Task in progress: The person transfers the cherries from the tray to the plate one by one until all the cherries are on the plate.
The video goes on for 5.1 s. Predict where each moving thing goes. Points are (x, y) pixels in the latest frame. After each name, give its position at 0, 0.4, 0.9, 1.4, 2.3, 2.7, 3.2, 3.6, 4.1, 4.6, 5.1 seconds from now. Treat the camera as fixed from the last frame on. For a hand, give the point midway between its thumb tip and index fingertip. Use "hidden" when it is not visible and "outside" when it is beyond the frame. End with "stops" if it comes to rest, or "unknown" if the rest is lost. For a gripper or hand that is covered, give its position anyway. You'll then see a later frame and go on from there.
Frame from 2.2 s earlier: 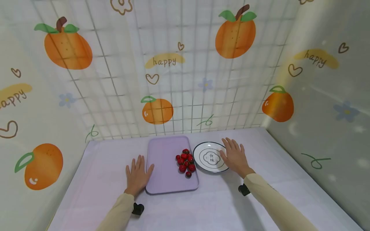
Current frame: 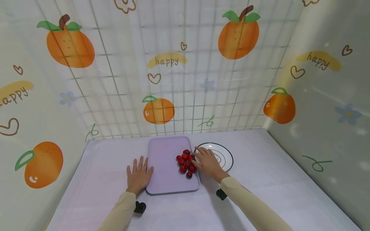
red cherry: (191, 158) (191, 158) (189, 160) (190, 157) (200, 155) (206, 155) (209, 156) stops
right hand: (204, 155) (203, 157) (201, 160) (202, 156) (211, 154) (216, 154) (220, 154) (219, 154) (215, 152) (209, 150) (203, 151)

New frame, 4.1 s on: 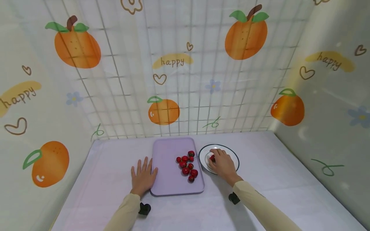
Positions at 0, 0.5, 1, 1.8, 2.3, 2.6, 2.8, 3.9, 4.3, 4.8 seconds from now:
red cherry: (191, 153) (191, 153) (191, 153) (191, 153) (191, 153) (193, 153) (193, 152) (196, 152) (200, 152) (208, 151)
right hand: (221, 153) (214, 151) (208, 152) (202, 155) (202, 156) (202, 156) (202, 155) (205, 152) (209, 149) (216, 149)

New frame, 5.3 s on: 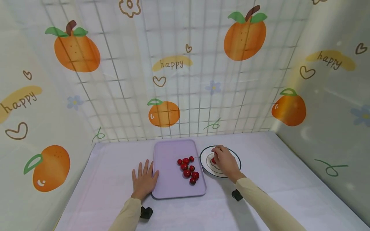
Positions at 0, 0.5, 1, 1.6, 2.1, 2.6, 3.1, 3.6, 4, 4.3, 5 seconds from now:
red cherry: (216, 153) (219, 155) (219, 156) hidden hidden hidden (223, 158) stops
right hand: (224, 151) (225, 154) (224, 156) (223, 155) (222, 153) (216, 151) (211, 151) (208, 154) (207, 157) stops

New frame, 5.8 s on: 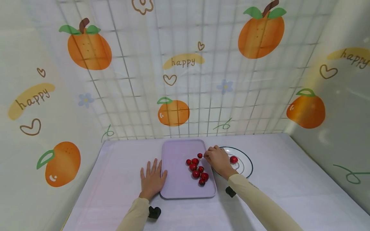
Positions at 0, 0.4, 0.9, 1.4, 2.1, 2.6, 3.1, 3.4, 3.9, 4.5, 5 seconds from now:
small red cherry: (200, 155) (200, 153) (207, 151) (214, 151) (219, 156) (221, 157) stops
right hand: (216, 156) (216, 154) (224, 151) (230, 150) (235, 154) (236, 154) (234, 154) (230, 152) (217, 156) (207, 157) (205, 158)

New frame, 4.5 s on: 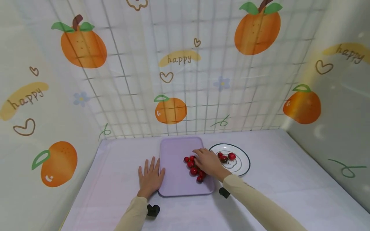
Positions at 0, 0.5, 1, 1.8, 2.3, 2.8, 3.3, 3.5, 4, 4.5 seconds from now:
red cherry: (193, 158) (193, 159) (194, 157) (205, 151) (214, 151) (216, 153) (216, 154) (216, 155) hidden hidden
right hand: (205, 154) (203, 155) (204, 157) (214, 150) (222, 149) (226, 151) (227, 152) (226, 151) (219, 154) (214, 159)

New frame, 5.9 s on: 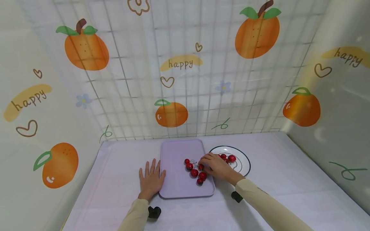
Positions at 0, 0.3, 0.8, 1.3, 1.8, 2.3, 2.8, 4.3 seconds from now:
small red cherry: (201, 167) (203, 163) (206, 160) (208, 157) (212, 156) (215, 158) (215, 159) hidden
red cherry: (194, 173) (195, 172) (197, 169) (200, 165) (201, 161) stops
right hand: (212, 165) (214, 163) (216, 160) (219, 156) (223, 155) (225, 157) (225, 158) (218, 155)

